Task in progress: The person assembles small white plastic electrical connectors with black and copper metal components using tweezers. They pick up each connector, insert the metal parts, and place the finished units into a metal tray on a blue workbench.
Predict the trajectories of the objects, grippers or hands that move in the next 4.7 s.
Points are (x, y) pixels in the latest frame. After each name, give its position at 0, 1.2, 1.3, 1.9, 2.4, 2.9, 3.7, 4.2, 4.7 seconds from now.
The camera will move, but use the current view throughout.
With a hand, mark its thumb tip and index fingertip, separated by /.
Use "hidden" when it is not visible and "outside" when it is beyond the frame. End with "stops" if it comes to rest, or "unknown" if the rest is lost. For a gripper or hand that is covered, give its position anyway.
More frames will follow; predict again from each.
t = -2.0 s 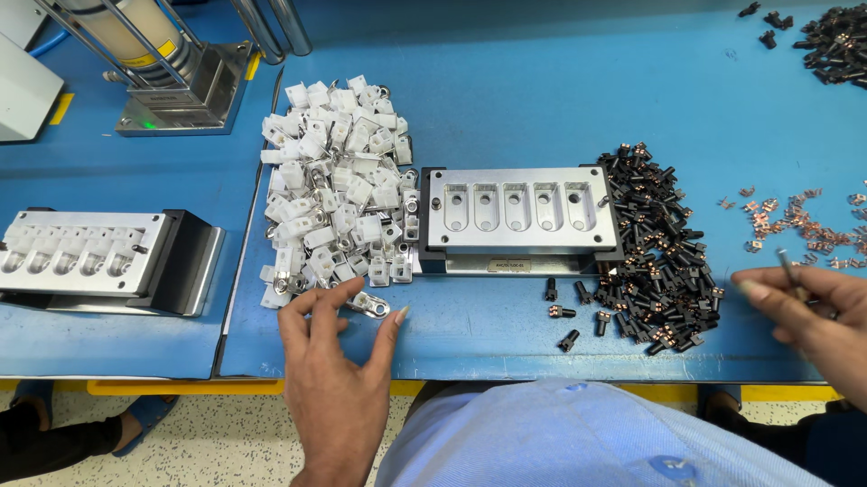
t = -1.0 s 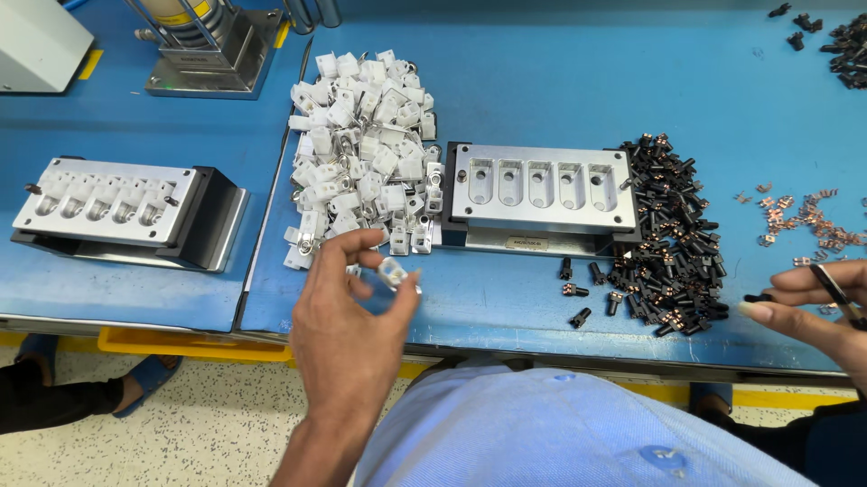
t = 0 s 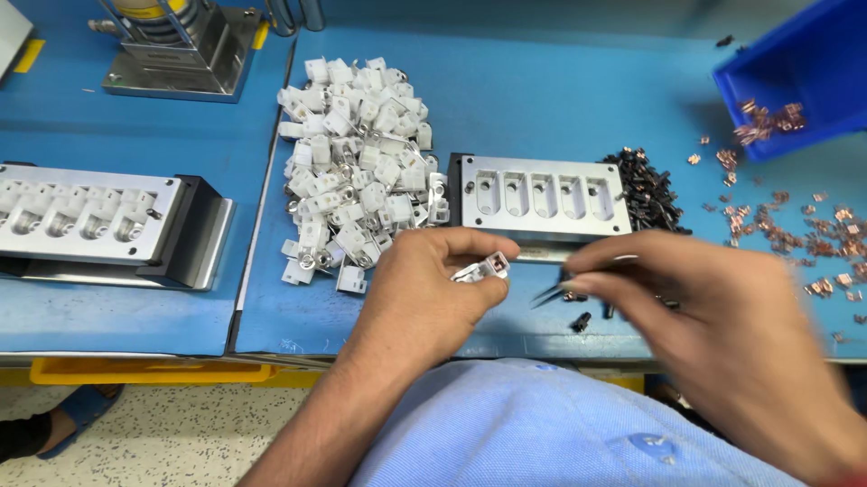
black tweezers: (576, 281) (594, 257) (666, 258) (812, 235) (811, 229) (719, 299) (608, 332) (595, 252) (663, 279)
white plastic connector: (481, 269) (470, 253) (479, 195) stops
white plastic connector: hidden hidden hidden hidden (395, 194) (439, 193) (511, 191) stops
white plastic connector: hidden hidden hidden hidden hidden hidden (424, 222) (492, 243) (492, 257)
black pin with copper contact: (580, 322) (580, 322) (580, 322) (580, 322) (580, 322) (580, 322) (567, 328) (527, 265) (507, 254)
left hand: (498, 289)/(508, 258) (489, 265)/(501, 228) (484, 215)/(480, 180) (410, 245)/(393, 177) (422, 237)/(394, 187) (520, 211)/(505, 174) (422, 248)/(411, 212) (506, 266)/(514, 229) (514, 278)/(516, 258)
right hand: (583, 286)/(576, 263) (595, 279)/(586, 240) (629, 272)/(626, 230) (804, 172)/(790, 152) (766, 221)/(727, 205) (679, 306)/(650, 271) (554, 344)/(582, 319) (546, 289)/(549, 270) (608, 288)/(597, 262)

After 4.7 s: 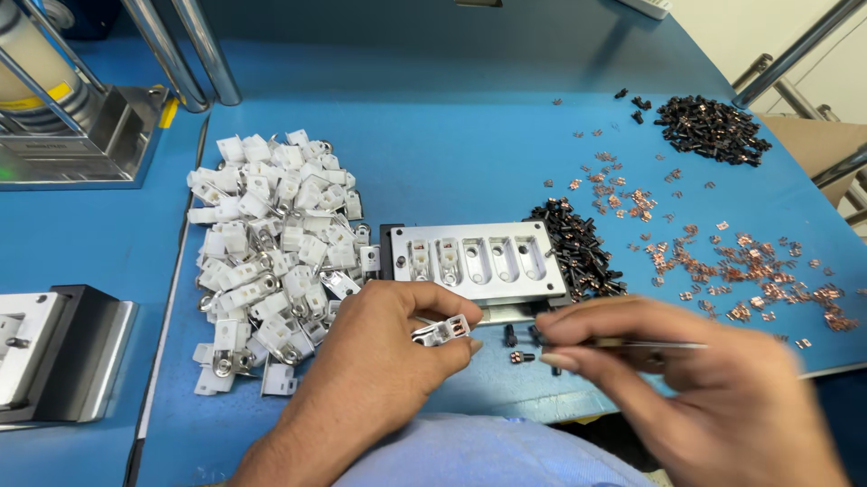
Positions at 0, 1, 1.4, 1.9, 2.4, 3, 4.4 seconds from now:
black tweezers: (616, 344) (657, 324) (600, 325) (535, 357) (513, 297) (532, 329) (557, 349)
white plastic connector: (442, 331) (500, 258) (478, 253) stops
white plastic connector: hidden hidden hidden (361, 262) (436, 334) (431, 333) (506, 250)
black pin with copper contact: (522, 357) (522, 357) (522, 357) (493, 344) (458, 328) (449, 334) hidden
left hand: (468, 352)/(468, 326) (486, 269)/(468, 220) (354, 274)/(353, 232) (377, 274)/(358, 249) (469, 354)/(464, 312) (457, 361)/(457, 323) (368, 306)/(364, 292)
right hand: (565, 358)/(549, 330) (612, 342)/(605, 309) (571, 332)/(563, 325) (498, 381)/(509, 376) (480, 324)/(479, 329) (509, 353)/(501, 324) (536, 357)/(525, 314)

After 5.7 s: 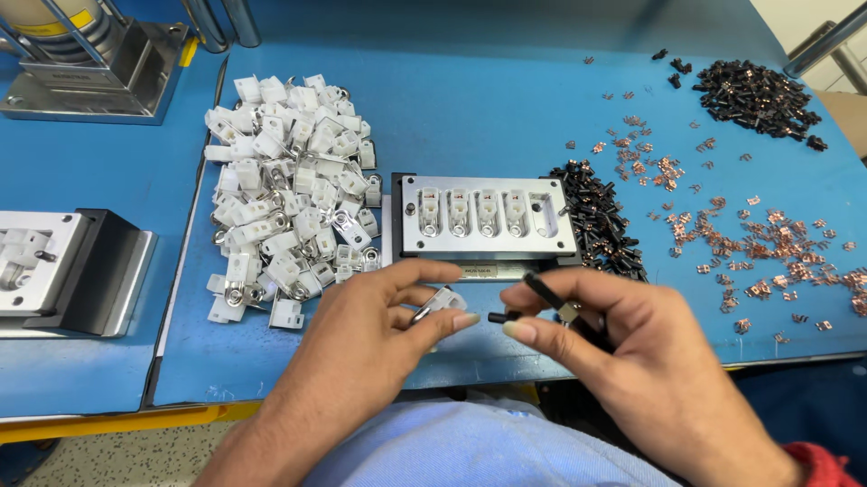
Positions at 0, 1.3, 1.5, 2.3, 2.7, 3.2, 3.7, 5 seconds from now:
black tweezers: (566, 311) (598, 248) (563, 306) (613, 241) (581, 298) (595, 244) (548, 305) (522, 327)
white plastic connector: (439, 304) (455, 300) (522, 327) (546, 208) stops
white plastic connector: (286, 314) (286, 314) (286, 314) (286, 314) (264, 320) (327, 257) (358, 266) (436, 325)
black pin with copper contact: (503, 318) (468, 294) (529, 313) hidden hidden hidden hidden hidden
black pin with copper contact: hidden hidden hidden hidden hidden hidden (515, 318) (452, 319)
left hand: (470, 320)/(456, 279) (476, 330)/(478, 277) (519, 379)/(529, 278) (316, 325)/(266, 326) (276, 332)/(248, 329) (323, 248)/(337, 232) (376, 272)/(376, 244) (459, 344)/(460, 313)
right hand: (520, 337)/(513, 314) (553, 293)/(543, 267) (526, 346)/(537, 299) (573, 258)/(586, 220) (542, 308)/(560, 282) (557, 250)/(562, 234) (518, 313)/(519, 296) (502, 340)/(496, 313)

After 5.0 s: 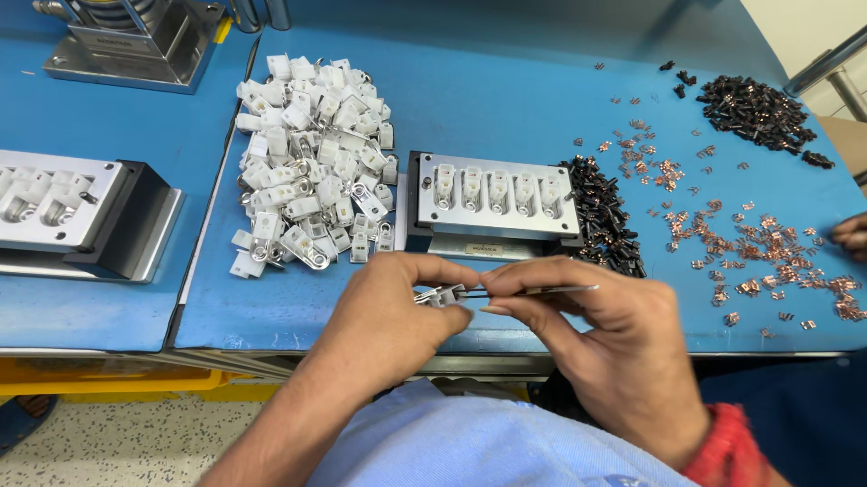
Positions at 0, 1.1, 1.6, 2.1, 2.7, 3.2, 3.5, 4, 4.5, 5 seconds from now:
black tweezers: (526, 291) (611, 300) (586, 293) (577, 298) (535, 290) (567, 294) (570, 294) (628, 295) (577, 319) (547, 294)
white plastic connector: (442, 296) (463, 281) (470, 292) stops
white plastic connector: hidden hidden hidden (327, 241) (475, 285) (468, 291) (466, 302) (422, 286) (443, 284) (443, 284)
white plastic connector: hidden hidden hidden hidden hidden hidden hidden hidden (358, 249) (406, 282)
black pin with copper contact: hidden hidden hidden (548, 305) (485, 280) (465, 288) (470, 297) (446, 286) (423, 276) (423, 276)
black pin with copper contact: hidden hidden hidden hidden hidden hidden hidden hidden (538, 313) (480, 298)
left hand: (463, 313)/(465, 286) (487, 302)/(479, 251) (353, 281)/(332, 238) (347, 264)/(317, 234) (489, 307)/(479, 271) (473, 303)/(476, 277) (470, 318)/(476, 291) (428, 295)/(428, 263) (362, 274)/(358, 232) (430, 298)/(410, 268)
right hand: (507, 302)/(502, 277) (589, 310)/(580, 302) (544, 310)/(572, 311) (534, 310)/(558, 308) (495, 291)/(512, 273) (548, 304)/(541, 282) (568, 301)/(563, 277) (593, 304)/(587, 286) (540, 324)/(544, 311) (500, 310)/(491, 293)

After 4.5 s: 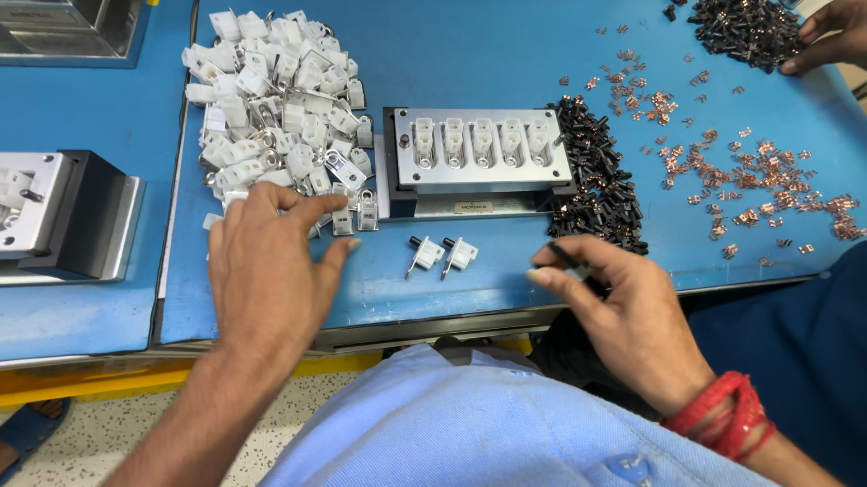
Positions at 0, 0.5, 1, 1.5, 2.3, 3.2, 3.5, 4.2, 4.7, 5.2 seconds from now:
black tweezers: (577, 269) (546, 247) (636, 255) (591, 240) (584, 265) (568, 260) (603, 263) (574, 267) (566, 250) (515, 224)
white plastic connector: (343, 221) (396, 250) (468, 247) (454, 252) (461, 280) (374, 252) (425, 247) stops
white plastic connector: hidden hidden hidden hidden (368, 209) (368, 209) (368, 209) (376, 238) (376, 247) (449, 239)
black pin with copper contact: (536, 268) (476, 259) (484, 240) (471, 248) (468, 271) (421, 251) (407, 246) (408, 246) hidden hidden
black pin with copper contact: hidden hidden hidden hidden hidden hidden hidden hidden (518, 256) (461, 231)
left hand: (350, 247)/(340, 203) (424, 265)/(399, 235) (492, 258)/(487, 231) (481, 268)/(473, 236) (454, 297)/(480, 268) (392, 269)/(384, 238) (408, 271)/(413, 228) (385, 257)/(382, 223) (408, 249)/(381, 233) (480, 252)/(465, 221)
right hand: (540, 278)/(543, 264) (498, 269)/(487, 253) (593, 266)/(583, 260) (576, 251)/(573, 226) (577, 280)/(571, 256) (552, 281)/(545, 254) (590, 257)/(582, 255) (540, 277)/(556, 259) (527, 259)/(530, 248) (488, 236)/(483, 230)

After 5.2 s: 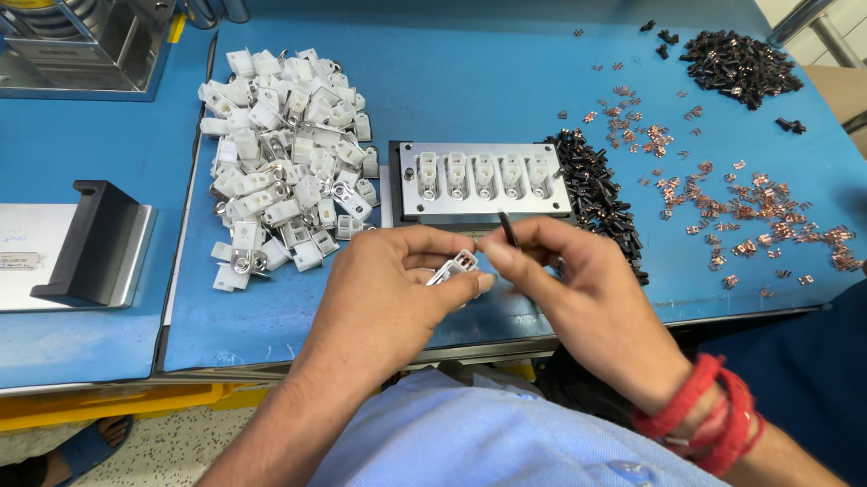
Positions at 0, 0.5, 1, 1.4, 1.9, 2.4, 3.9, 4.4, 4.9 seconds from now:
black tweezers: (518, 254) (562, 256) (520, 279) (602, 268) (570, 293) (576, 291) (548, 264) (563, 259) (594, 280)
white plastic connector: (452, 269) (448, 274) (440, 297) (413, 276) stops
white plastic connector: hidden hidden (354, 228) (354, 228) (354, 228) (391, 234) (440, 293) (364, 290) (378, 278)
black pin with copper contact: (465, 261) (463, 268) (455, 290) (398, 274) stops
black pin with copper contact: hidden hidden hidden hidden (527, 286) (514, 287) (461, 285) (344, 291) (362, 273)
left hand: (483, 282)/(469, 250) (479, 287)/(465, 261) (459, 313)/(453, 281) (414, 295)/(406, 256) (353, 249)/(339, 216) (375, 231)/(381, 220) (479, 305)/(469, 276) (388, 314)/(367, 281) (415, 294)/(384, 253)
right hand: (491, 267)/(486, 260) (579, 260)/(572, 245) (529, 285)/(519, 262) (566, 276)/(572, 253) (532, 298)/(540, 282) (531, 298)/(522, 280) (541, 276)/(529, 255) (554, 269)/(546, 245) (586, 287)/(576, 264)

